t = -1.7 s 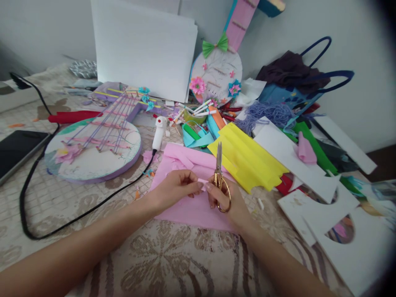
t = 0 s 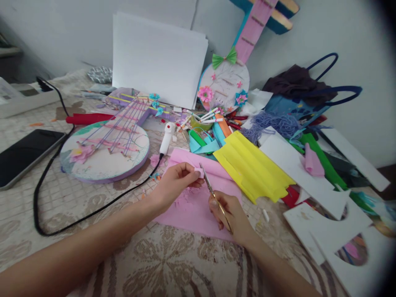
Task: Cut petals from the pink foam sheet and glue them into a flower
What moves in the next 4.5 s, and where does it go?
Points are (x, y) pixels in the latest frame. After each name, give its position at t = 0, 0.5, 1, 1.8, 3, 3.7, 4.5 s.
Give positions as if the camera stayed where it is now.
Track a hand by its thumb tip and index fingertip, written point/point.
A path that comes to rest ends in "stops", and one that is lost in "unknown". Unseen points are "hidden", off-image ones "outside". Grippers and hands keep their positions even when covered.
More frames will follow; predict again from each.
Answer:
gold-handled scissors: (212, 194) (212, 194) (212, 195) (213, 195) (213, 193) (225, 183) (211, 194)
small pink petal piece: (199, 172) (199, 172) (198, 171) (198, 171) (197, 171) (206, 186) (197, 171)
left hand: (203, 173)/(197, 176) (201, 172)/(197, 175) (200, 170)/(197, 174) (202, 170)/(197, 175) (201, 171)/(197, 175) (211, 188)/(206, 190) (202, 172)/(196, 176)
right hand: (207, 201)/(213, 212) (207, 201)/(213, 212) (206, 202)/(213, 213) (213, 199)/(215, 215) (210, 198)/(216, 212) (212, 191)/(214, 197) (207, 200)/(213, 213)

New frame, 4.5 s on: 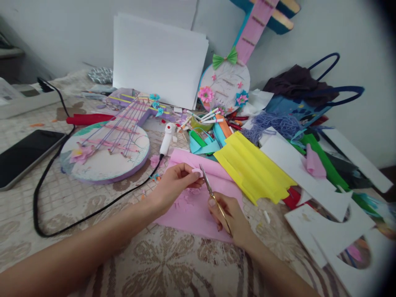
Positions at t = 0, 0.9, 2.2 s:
gold-handled scissors: (212, 195) (213, 196) (224, 185)
left hand: (202, 173)/(196, 177) (201, 172)/(197, 176) (177, 164)/(175, 169)
right hand: (208, 201)/(213, 215) (207, 202)/(214, 214) (220, 188)/(221, 203)

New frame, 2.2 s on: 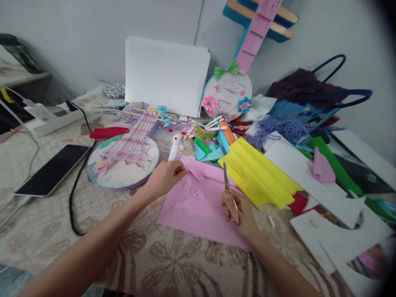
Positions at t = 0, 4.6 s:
left hand: (184, 172)/(182, 176) (157, 207)/(165, 206)

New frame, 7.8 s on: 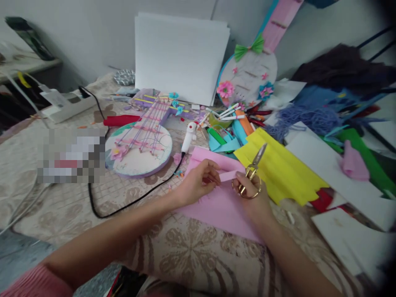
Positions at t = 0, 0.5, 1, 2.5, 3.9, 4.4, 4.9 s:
gold-handled scissors: (251, 171) (250, 174) (253, 177) (246, 179) stops
narrow pink strip: (228, 176) (231, 178) (232, 180) (229, 192) stops
left hand: (215, 186)/(220, 173) (214, 185)/(221, 183) (216, 186)/(221, 181) (223, 186)/(222, 184) (225, 193)/(220, 185) stops
right hand: (238, 173)/(241, 183) (237, 178)/(242, 188) (237, 181)/(242, 193) (232, 188)/(237, 194) (233, 186)/(236, 195) (232, 187)/(236, 195) (231, 188)/(232, 195)

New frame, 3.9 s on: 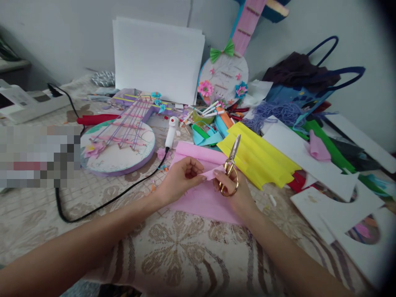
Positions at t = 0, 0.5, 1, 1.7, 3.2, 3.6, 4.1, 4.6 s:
gold-handled scissors: (229, 166) (228, 166) (227, 166) (219, 180) (220, 173) stops
narrow pink strip: (212, 173) (211, 174) (211, 175) (210, 194) (214, 193) (215, 195) (215, 196) (215, 198)
left hand: (207, 179)/(203, 173) (207, 179)/(203, 173) (206, 179)/(203, 171) (205, 199)/(210, 175) (209, 186)/(204, 189) (209, 188)/(203, 191) stops
right hand: (215, 172)/(219, 180) (214, 173)/(218, 181) (213, 174)/(215, 181) (211, 190)/(214, 191) (211, 184)/(214, 187) (211, 188)/(214, 189) (210, 186)/(213, 190) (209, 190)/(212, 191)

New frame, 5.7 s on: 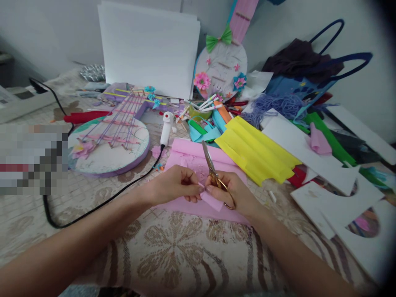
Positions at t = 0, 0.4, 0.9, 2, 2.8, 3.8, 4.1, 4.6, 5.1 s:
gold-handled scissors: (213, 174) (214, 174) (212, 176) (219, 168) (220, 170) (210, 179) stops
narrow pink strip: (212, 200) (211, 199) (209, 200) (206, 179) (199, 148) (215, 156) stops
left hand: (206, 190)/(200, 194) (207, 197)/(201, 200) (203, 187)/(200, 192) (199, 177)/(196, 182) (190, 154)/(188, 160) (193, 156)/(189, 162) stops
right hand: (205, 190)/(209, 191) (205, 190)/(209, 190) (204, 192)/(208, 192) (208, 181)/(213, 186) (217, 174)/(212, 184) (205, 186)/(213, 197) stops

